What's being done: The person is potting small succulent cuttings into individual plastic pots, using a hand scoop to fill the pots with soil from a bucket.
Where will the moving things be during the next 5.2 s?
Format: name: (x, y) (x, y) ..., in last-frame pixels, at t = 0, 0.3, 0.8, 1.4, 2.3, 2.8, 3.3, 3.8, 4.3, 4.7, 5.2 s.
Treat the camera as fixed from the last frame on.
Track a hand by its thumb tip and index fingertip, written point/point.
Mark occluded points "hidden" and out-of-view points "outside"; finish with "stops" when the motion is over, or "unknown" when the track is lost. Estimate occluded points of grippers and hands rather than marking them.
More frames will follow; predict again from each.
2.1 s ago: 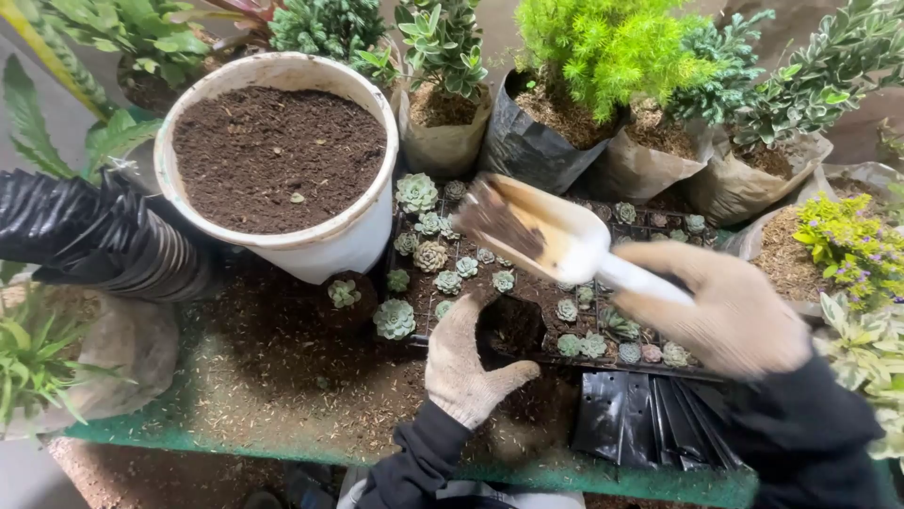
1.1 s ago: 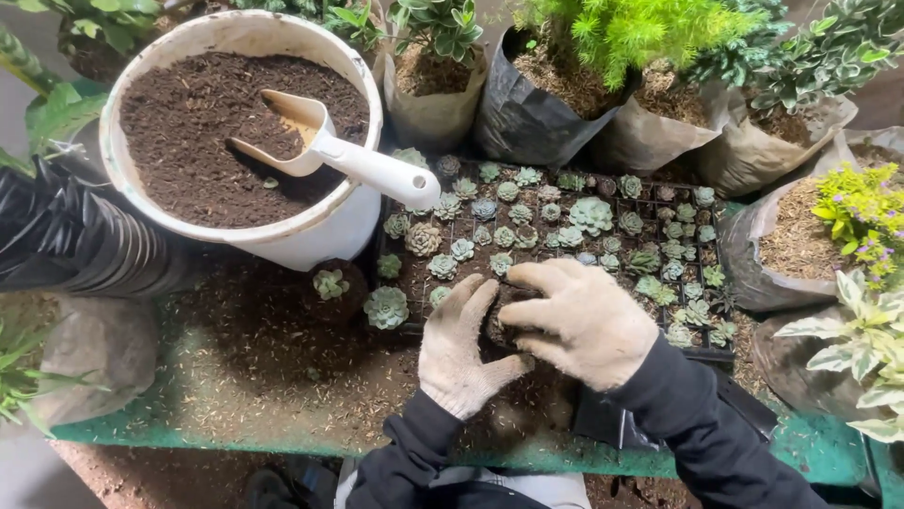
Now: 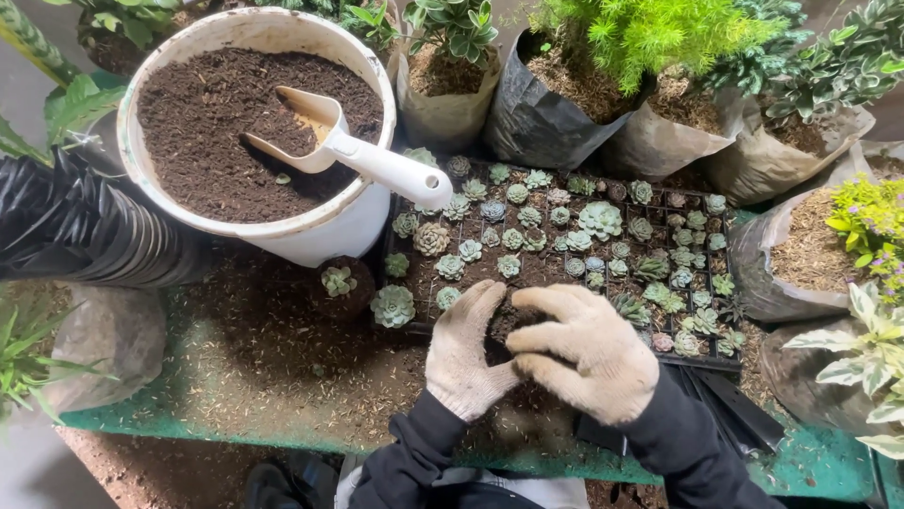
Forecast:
left hand: (536, 357)/(502, 288) (535, 398)/(489, 296) (506, 309)/(495, 281) (495, 307)/(490, 283) (537, 370)/(482, 283) (543, 347)/(521, 294) (537, 357)/(499, 303) (534, 355)/(496, 301) (540, 349)/(494, 288) (546, 347)/(494, 279) (551, 350)/(491, 279)
right hand: (519, 359)/(510, 346) (554, 331)/(545, 309) (524, 309)/(521, 276) (516, 312)/(515, 282) (519, 315)/(512, 279) (512, 319)/(503, 286) (513, 318)/(502, 290) (513, 299)/(504, 278) (508, 316)/(500, 287) (506, 316)/(501, 288) (549, 306)/(535, 287)

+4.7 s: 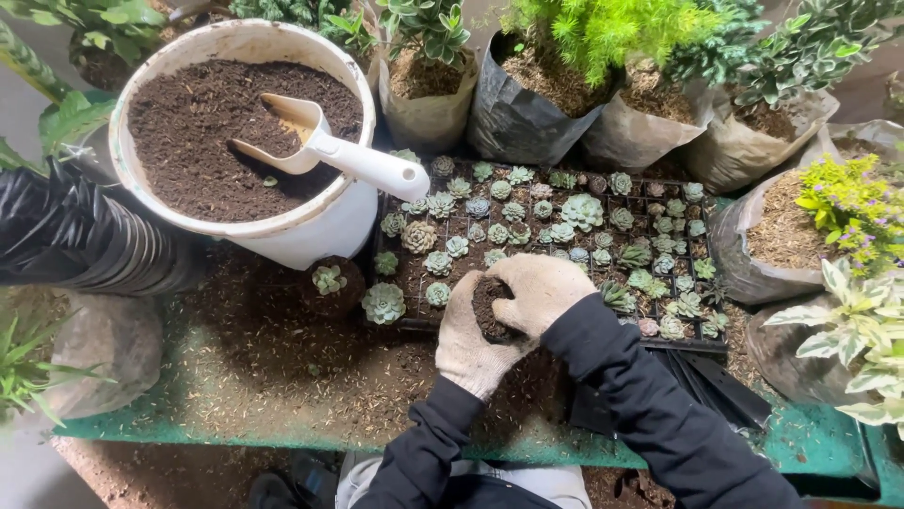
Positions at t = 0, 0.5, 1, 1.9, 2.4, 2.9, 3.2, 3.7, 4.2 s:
left hand: (532, 333)/(481, 270) (537, 335)/(477, 271) (524, 342)/(487, 289) (531, 331)/(499, 283) (530, 336)/(504, 286) (524, 339)/(507, 294) (520, 338)/(506, 296) (544, 336)/(491, 271) (477, 368)/(451, 327)
right hand: (493, 305)/(488, 279) (534, 293)/(521, 277) (506, 296)/(500, 262) (493, 307)/(491, 282) (499, 301)/(493, 276) (496, 298)/(490, 273) (499, 303)/(496, 276) (512, 299)/(506, 265) (585, 256)/(580, 251)

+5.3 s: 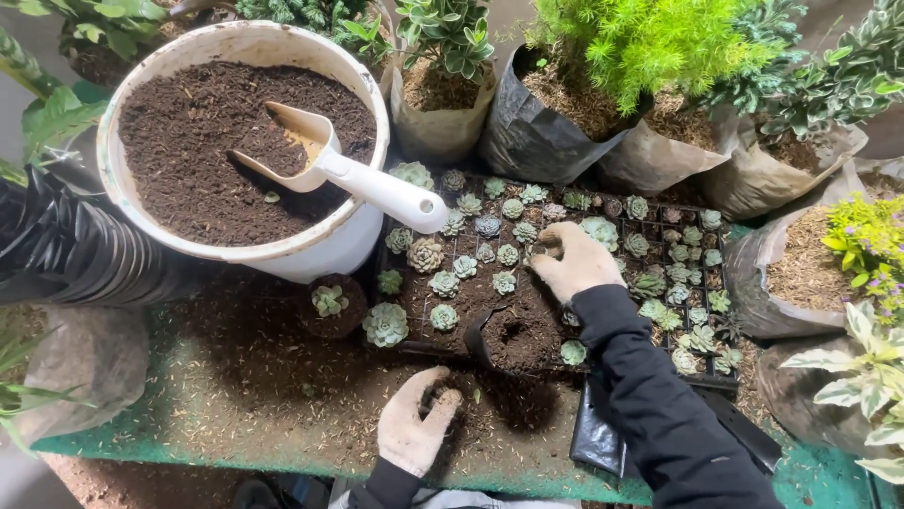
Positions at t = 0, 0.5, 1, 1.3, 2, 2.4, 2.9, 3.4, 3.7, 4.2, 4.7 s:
small green succulent cutting: (538, 254) (519, 244) (484, 252) (511, 268) (542, 305) (538, 331) (521, 341) stops
left hand: (452, 393)/(445, 370) (508, 263)/(497, 237) (458, 248)/(452, 254) (491, 272)/(493, 268) (524, 353)/(504, 296) (523, 358)/(516, 306) (500, 348)/(500, 326) (493, 346)/(493, 325) (494, 345)/(494, 328) (496, 340)/(499, 323) (497, 340)/(508, 308)
right hand: (535, 260)/(542, 238) (536, 248)/(528, 230) (544, 263)/(544, 235) (540, 283)/(531, 236) (556, 315)/(543, 274) (547, 345)/(534, 302) (525, 355)/(512, 318) (535, 337)/(523, 316) (529, 335)/(516, 318) (521, 339)/(514, 319) (551, 352)/(544, 307)

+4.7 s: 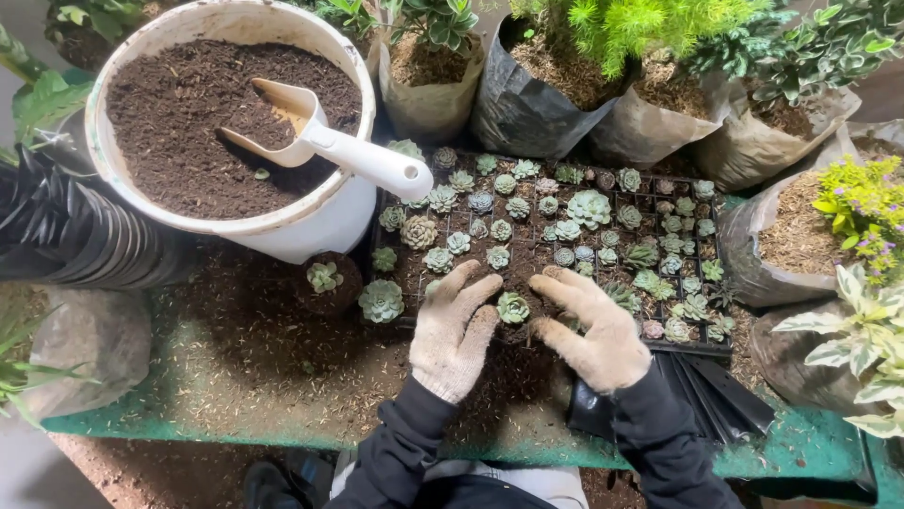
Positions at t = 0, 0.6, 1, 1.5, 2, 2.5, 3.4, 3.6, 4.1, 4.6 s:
left hand: (487, 307)/(498, 277) (487, 305)/(505, 278) (488, 308)/(503, 280) (481, 292)/(482, 263) (486, 283)/(490, 266) (512, 326)/(500, 284) (486, 322)/(481, 281) (488, 318)/(478, 275) (489, 317)/(482, 276) (481, 293)/(478, 262)
right hand: (541, 319)/(534, 276) (526, 327)/(521, 289) (531, 323)/(521, 287) (516, 287)/(503, 268) (508, 285)/(500, 268) (529, 300)/(521, 271) (536, 325)/(537, 292) (519, 332)/(526, 299) (518, 331)/(520, 299) (539, 295)/(531, 266)

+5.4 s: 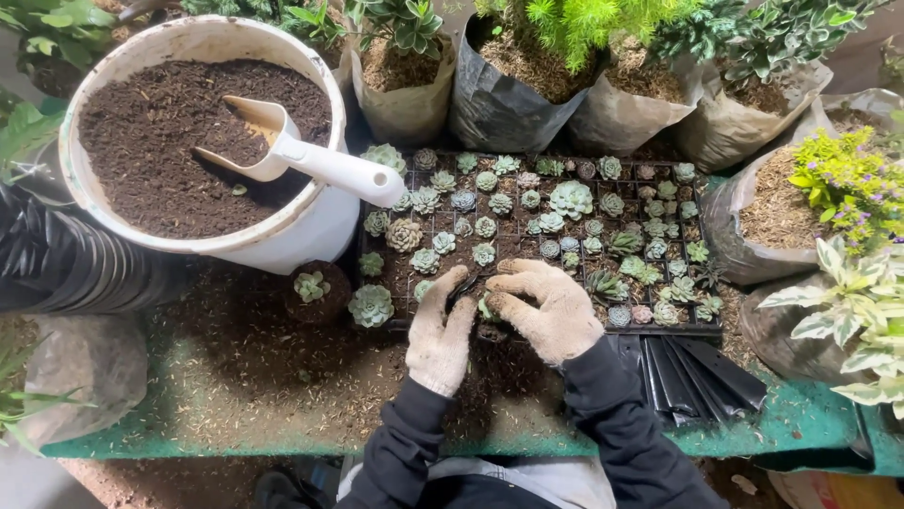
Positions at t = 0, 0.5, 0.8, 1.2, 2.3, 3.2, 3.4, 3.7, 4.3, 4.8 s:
left hand: (464, 291)/(461, 263) (466, 289)/(473, 265) (465, 289)/(473, 265) (468, 284)/(474, 267) (468, 286)/(468, 272) (467, 290)/(466, 268) (465, 289)/(465, 267) (471, 307)/(457, 272) stops
right hand: (491, 300)/(489, 280) (482, 298)/(483, 281) (502, 294)/(497, 277) (499, 304)/(500, 282) (496, 276)/(487, 261) (519, 294)/(511, 273) (520, 294)/(513, 273) (518, 297)/(513, 273) (495, 303)/(505, 271) (494, 302)/(505, 269)

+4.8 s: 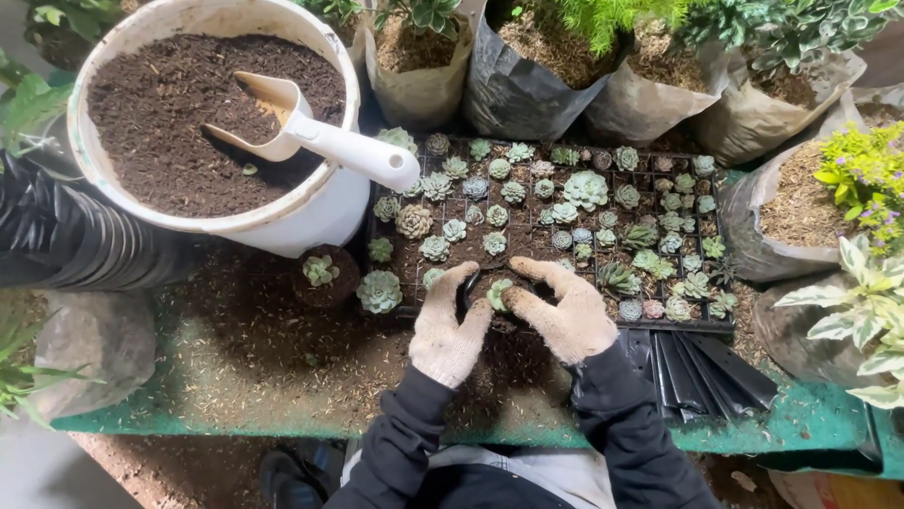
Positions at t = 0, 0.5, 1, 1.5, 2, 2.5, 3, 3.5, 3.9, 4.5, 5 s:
white plastic hand scoop: (298, 130) (298, 130) (298, 130) (298, 130) (298, 130) (298, 130) (298, 130) (292, 129) (294, 78) (299, 146) (311, 149)
left hand: (483, 299)/(475, 260) (493, 314)/(468, 263) (494, 311)/(470, 261) (475, 288)/(473, 260) (474, 276)/(478, 256) (493, 262)/(494, 260) (452, 279)/(465, 271) (207, 288)/(220, 259) (118, 143)/(113, 112) (194, 131)/(161, 96) (193, 137)/(169, 94)
right hand: (504, 294)/(516, 261) (503, 290)/(515, 259) (507, 292)/(515, 260) (534, 294)/(526, 267) (531, 277)/(519, 255) (512, 268)/(505, 255) (536, 262)/(526, 240) (281, 158)/(310, 138) (319, 113)/(316, 69) (316, 173)/(308, 141) (338, 179)/(340, 158)

